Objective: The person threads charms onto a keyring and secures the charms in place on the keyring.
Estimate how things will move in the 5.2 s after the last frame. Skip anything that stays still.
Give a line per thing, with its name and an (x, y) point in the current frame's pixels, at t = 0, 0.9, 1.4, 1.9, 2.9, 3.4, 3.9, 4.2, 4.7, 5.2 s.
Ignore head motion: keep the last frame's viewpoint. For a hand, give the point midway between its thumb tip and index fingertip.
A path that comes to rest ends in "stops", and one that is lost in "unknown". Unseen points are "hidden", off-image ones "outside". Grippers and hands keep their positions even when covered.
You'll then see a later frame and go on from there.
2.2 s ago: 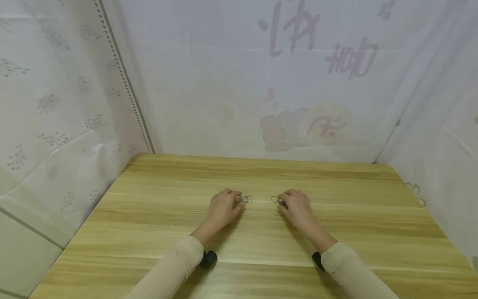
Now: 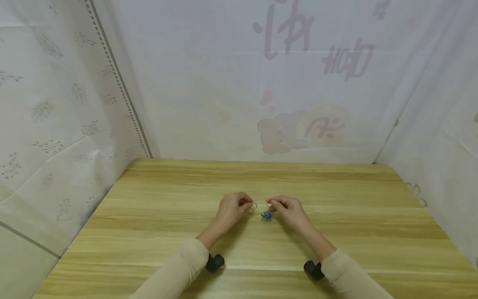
silver key on a ring: (253, 208) (260, 219) (260, 218) (260, 218) (259, 221) (259, 220) (260, 218) stops
blue charm keychain: (267, 215) (266, 225) (264, 225) (263, 227) (262, 227) (259, 225) (260, 224) (263, 221) (258, 223) (263, 224)
left hand: (247, 205) (253, 211) (253, 214) (253, 214) (252, 215) (252, 214) (250, 215) (249, 215) (252, 210) (254, 211)
right hand: (263, 203) (259, 211) (259, 213) (259, 213) (258, 215) (257, 215) (258, 214) stops

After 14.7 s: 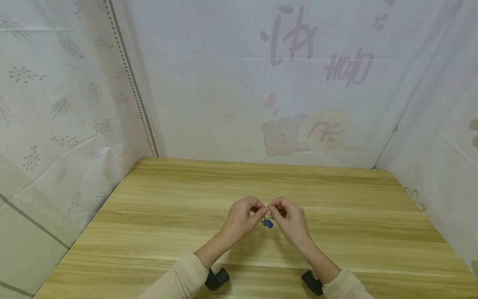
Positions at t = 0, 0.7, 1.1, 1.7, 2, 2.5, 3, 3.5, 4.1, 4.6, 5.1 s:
blue charm keychain: (270, 223) (269, 224) (269, 224) (270, 224) (268, 225) (268, 224) (268, 225) (268, 224) (268, 224) (269, 222) (279, 230)

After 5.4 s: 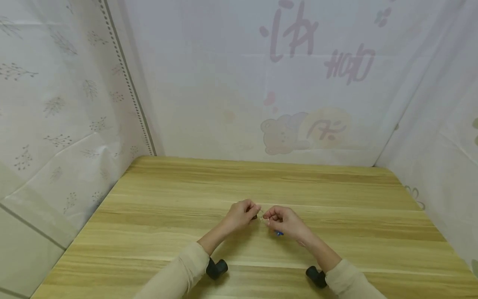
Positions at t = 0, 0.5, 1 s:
silver key on a ring: (256, 217) (256, 211) (256, 203)
blue charm keychain: (279, 233) (271, 217) (269, 206)
left hand: (253, 212) (251, 207) (250, 201)
right hand: (260, 222) (265, 215) (265, 209)

